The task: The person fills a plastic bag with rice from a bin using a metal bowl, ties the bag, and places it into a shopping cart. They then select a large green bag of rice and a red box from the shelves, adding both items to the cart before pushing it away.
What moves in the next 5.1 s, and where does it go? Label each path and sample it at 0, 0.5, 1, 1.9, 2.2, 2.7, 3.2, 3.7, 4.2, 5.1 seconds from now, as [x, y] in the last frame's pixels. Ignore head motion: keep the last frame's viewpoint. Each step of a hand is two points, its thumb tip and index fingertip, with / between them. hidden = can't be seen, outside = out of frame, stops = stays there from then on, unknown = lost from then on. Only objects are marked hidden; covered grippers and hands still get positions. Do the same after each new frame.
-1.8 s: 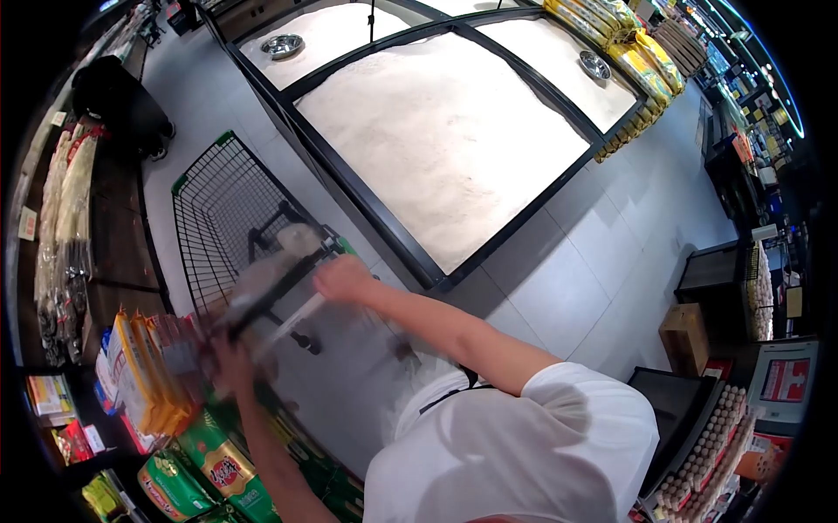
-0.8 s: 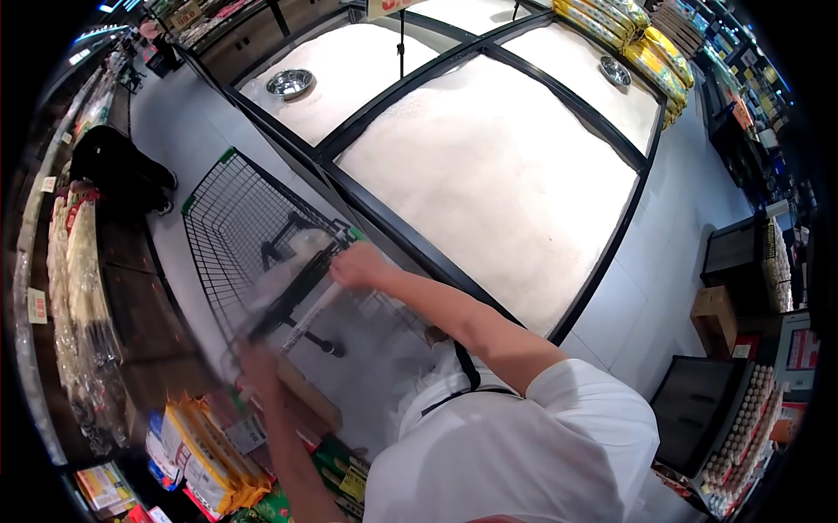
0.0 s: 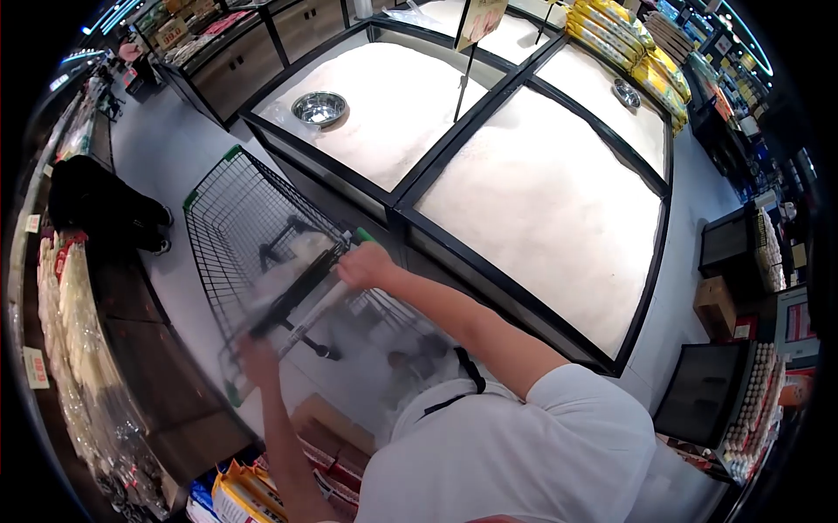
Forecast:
black wire shopping cart with green corners: [259, 245] [212, 192] [194, 147] [164, 114] [168, 97] [189, 63] [209, 43] [229, 25] [270, 3] outside
left hand: [261, 340]/[244, 331] [209, 286]/[198, 279] [180, 249]/[173, 241] [148, 182]/[145, 177] [151, 157]/[149, 152] [164, 118]/[164, 113] [184, 86]/[184, 82] [209, 51]/[211, 47] [246, 25]/[249, 21] [297, 2]/outside
right hand: [342, 267]/[354, 271] [275, 222]/[286, 228] [230, 190]/[241, 193] [180, 149]/[185, 153] [180, 126]/[187, 131] [193, 95]/[199, 98] [209, 70]/[212, 72] [230, 42]/[232, 48] [267, 19]/[269, 24] [315, 1]/[316, 4]

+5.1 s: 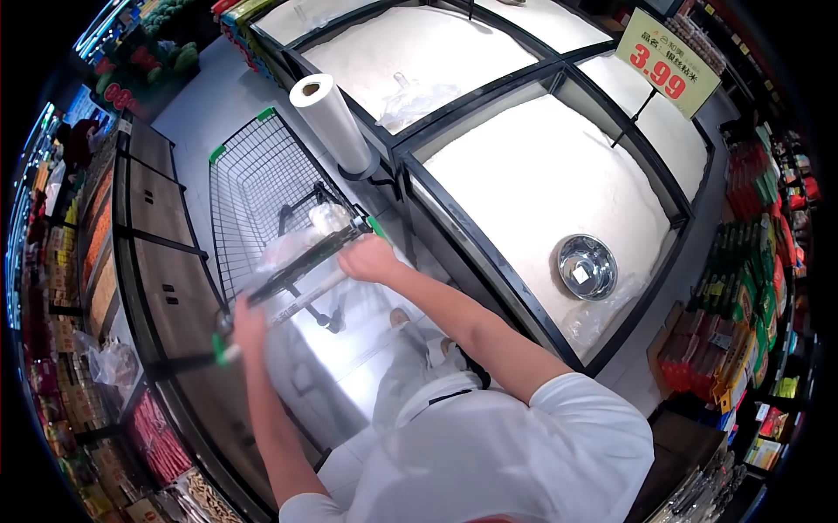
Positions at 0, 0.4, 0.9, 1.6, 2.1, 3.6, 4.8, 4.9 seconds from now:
black wire shopping cart with green corners: [278, 213] [263, 182] [255, 160] [312, 133] [307, 115] stops
clear plastic bag: [602, 311] [602, 311] [602, 311] [617, 304] [566, 201] [522, 204] [533, 189] [532, 189]
left hand: [258, 308]/[244, 294] [230, 269]/[220, 256] [216, 230]/[210, 218] [364, 191]/[350, 181] [601, 169]/[595, 171] [551, 160]/[558, 163] [552, 175]/[555, 164] [550, 184]/[556, 163]
right hand: [344, 259]/[355, 262] [297, 242]/[314, 238] [445, 247]/[447, 240] [632, 286]/[640, 293] [595, 206]/[600, 199] [571, 195]/[574, 192] [595, 263]/[586, 258] [595, 266]/[588, 262]

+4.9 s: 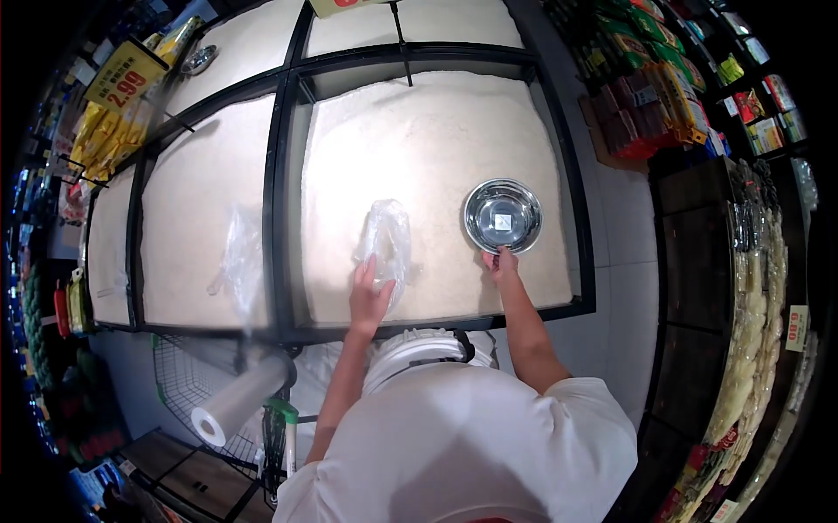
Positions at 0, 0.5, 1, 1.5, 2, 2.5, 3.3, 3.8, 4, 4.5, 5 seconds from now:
stainless steel bowl: [501, 216] [466, 217] [454, 212] [395, 241] [351, 255] [374, 245] [427, 235] [332, 288] [344, 274] [485, 220] [489, 225]
clear plastic bag: [385, 248] [384, 246] [376, 251] [340, 272] [334, 299] [320, 306] [323, 302] [320, 320] [317, 317] [322, 305] [326, 301]
left hand: [389, 283]/[371, 257] [402, 285]/[373, 252] [410, 280]/[377, 243] [398, 289]/[365, 252] [362, 304]/[323, 287] [355, 314]/[321, 308] [356, 315]/[322, 307] [354, 316]/[319, 309] [354, 318]/[321, 313] [353, 314]/[321, 309] [338, 307]/[313, 299]
right hand: [500, 244]/[491, 246] [475, 247]/[470, 253] [464, 253]/[453, 257] [420, 273]/[431, 246] [385, 293]/[383, 254] [402, 279]/[408, 244] [445, 266]/[444, 259] [376, 308]/[363, 277] [387, 300]/[381, 265] [488, 247]/[484, 245] [361, 300]/[372, 275]

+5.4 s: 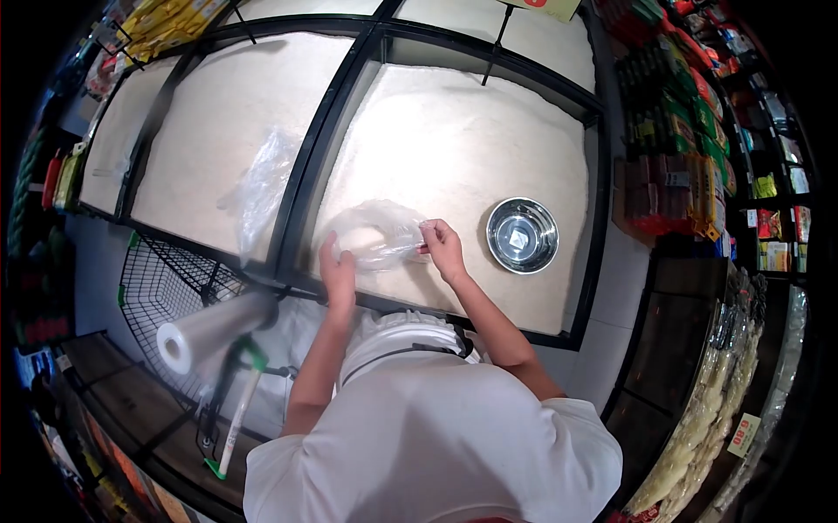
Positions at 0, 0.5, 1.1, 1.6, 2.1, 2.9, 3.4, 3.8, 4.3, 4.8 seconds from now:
clear plastic bag: [375, 237] [424, 220] [454, 228] [484, 244] [511, 246] [466, 256] [461, 242] [451, 249] [465, 250] [455, 256]
left hand: [345, 254]/[334, 234] [356, 212]/[352, 196] [451, 194]/[456, 202] [537, 292]/[526, 291] [488, 276]/[468, 209] [464, 239]/[469, 217] [470, 236]/[457, 216] [448, 256]/[440, 229] [466, 247]/[461, 243] [453, 233]/[456, 236]
right hand: [423, 226]/[419, 229] [508, 204]/[499, 206] [475, 199]/[471, 197] [490, 245]/[483, 215] [480, 228]/[474, 229] [488, 220]/[479, 225] [459, 245]/[469, 232] [460, 251]/[467, 244] [468, 249]/[470, 244] [465, 263]/[463, 252]

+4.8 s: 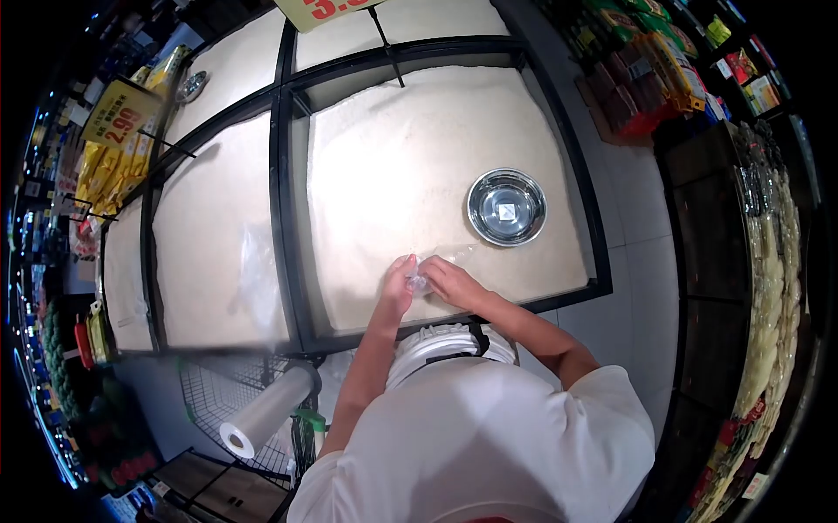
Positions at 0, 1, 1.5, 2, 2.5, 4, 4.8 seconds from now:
black wire shopping cart with green corners: [240, 413] [240, 413] [240, 413] [240, 413] [240, 413] [226, 446] [230, 438]
clear plastic bag: [420, 280] [414, 265] [393, 320] outside outside [212, 449] [221, 440]
left hand: [411, 258]/[416, 258] [414, 264]/[413, 251] [397, 297]/[399, 291] [329, 504]/[329, 505] outside [223, 444]/[224, 443] [234, 438]/[234, 437]
right hand: [429, 284]/[422, 276] [421, 259]/[422, 251] [412, 299]/[408, 295] [350, 493]/[341, 496] outside [247, 471]/[240, 468] [248, 465]/[243, 462]

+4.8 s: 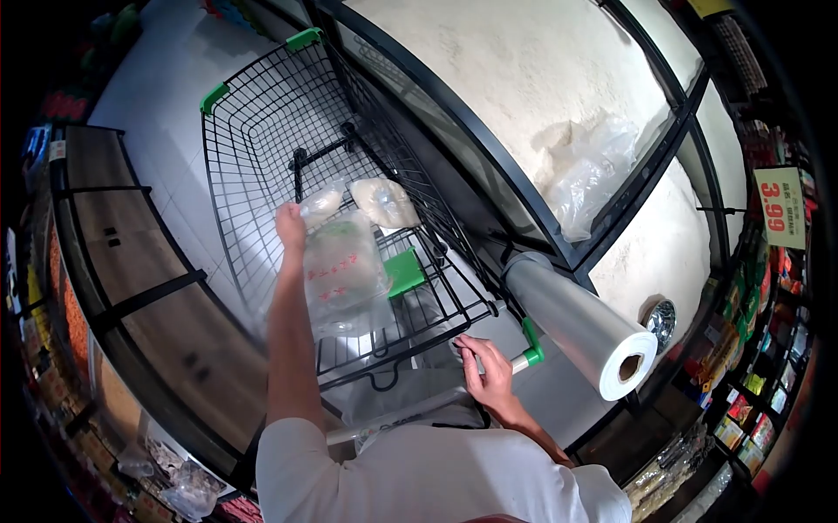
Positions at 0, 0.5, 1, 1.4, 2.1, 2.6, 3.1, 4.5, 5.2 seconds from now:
black wire shopping cart with green corners: [327, 216] [329, 212] [334, 201] [340, 196] [325, 241] [281, 170] [217, 18] outside outside
clear plastic bag: [321, 204] [323, 201] [354, 163] [370, 158] outside stops
left hand: [295, 208]/[295, 207] [301, 202]/[300, 203] [331, 165]/[332, 164] [357, 164]/[353, 152] [286, 405]/[263, 394] [223, 332]/[213, 324] [155, 132]/[157, 133] outside/[182, 10] outside
right hand: [466, 351]/[463, 337] [465, 348]/[463, 334] [468, 339]/[467, 325] [472, 335]/[472, 323] [465, 391]/[472, 392] [389, 310]/[402, 314] [267, 50]/[281, 53] outside outside

